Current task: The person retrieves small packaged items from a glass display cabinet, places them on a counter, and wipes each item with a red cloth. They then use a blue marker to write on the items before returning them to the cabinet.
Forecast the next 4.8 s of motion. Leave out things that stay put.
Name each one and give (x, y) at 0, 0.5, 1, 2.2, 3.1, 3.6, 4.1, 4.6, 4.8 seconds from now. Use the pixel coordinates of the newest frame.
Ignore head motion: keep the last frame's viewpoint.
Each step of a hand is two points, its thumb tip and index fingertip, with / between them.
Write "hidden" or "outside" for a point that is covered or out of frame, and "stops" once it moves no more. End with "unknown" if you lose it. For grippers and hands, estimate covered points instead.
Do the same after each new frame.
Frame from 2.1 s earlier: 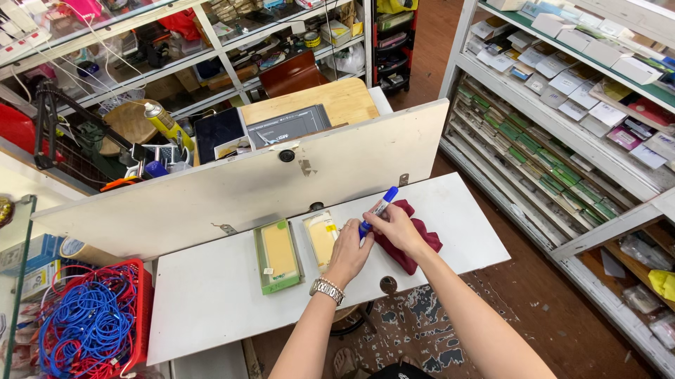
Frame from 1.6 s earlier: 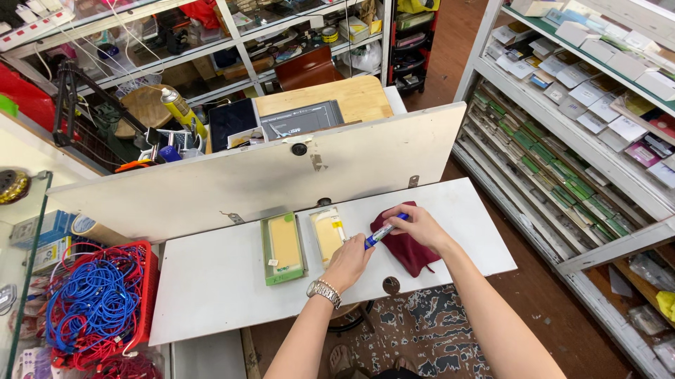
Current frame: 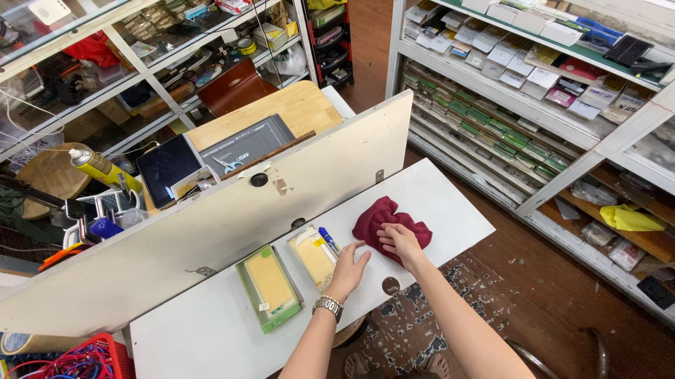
left hand: (368, 252)/(362, 242) (440, 216)/(439, 212) (521, 193)/(520, 190) (507, 86)/(505, 86) (453, 53)/(450, 54) (424, 60)/(421, 60) (407, 73)/(405, 73) (406, 92)/(405, 91) (410, 95)/(409, 95)
right hand: (389, 228)/(383, 225) (458, 209)/(451, 203) (546, 190)/(533, 187) (519, 89)/(510, 90) (458, 55)/(452, 55) (431, 59)/(427, 59) (415, 78)/(412, 76) (413, 98)/(411, 95) (417, 102)/(416, 99)

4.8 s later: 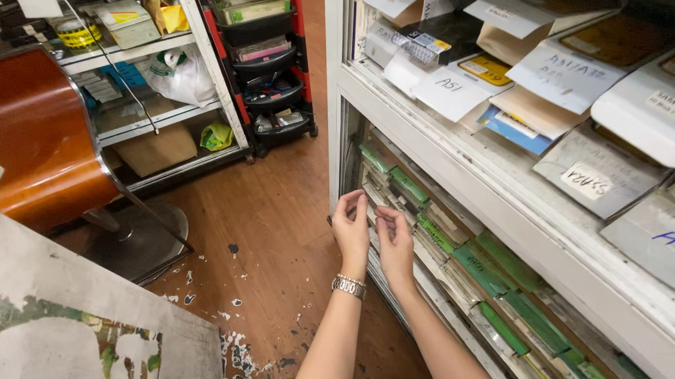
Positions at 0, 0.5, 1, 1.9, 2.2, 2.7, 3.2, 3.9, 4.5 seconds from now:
clear plastic box of phone cases with handwritten label: hidden hidden hidden (395, 163) (389, 171) (385, 174) (359, 191) (209, 173) hidden
left hand: (362, 197)/(363, 192) (371, 208)/(370, 202) (383, 194)/(385, 187) (358, 181)/(358, 174) (351, 168)/(365, 166) (343, 178)/(355, 171) (279, 202)/(314, 205) outside/(149, 263) unknown
right hand: (379, 217)/(379, 208) (386, 222)/(399, 208) (399, 199)/(415, 183) (376, 214)/(387, 191) (405, 214)/(405, 211) (405, 189)/(404, 190) (371, 226)/(370, 215) (320, 229)/(303, 209) unknown

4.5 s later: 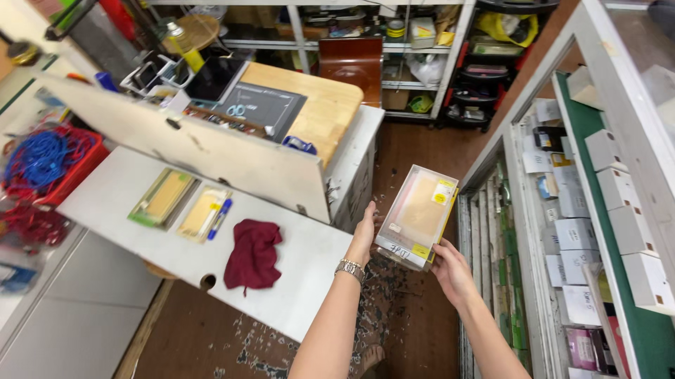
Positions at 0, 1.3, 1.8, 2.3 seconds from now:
clear plastic box of phone cases with handwritten label: (418, 217) (194, 246) (232, 225) (239, 222)
left hand: (372, 204)/(390, 219) (157, 243)/(185, 253) (207, 219)/(226, 232) (196, 200)/(198, 205)
right hand: (437, 246)/(430, 235) (211, 268)/(216, 255) (240, 244)/(246, 236) (255, 212)/(266, 206)

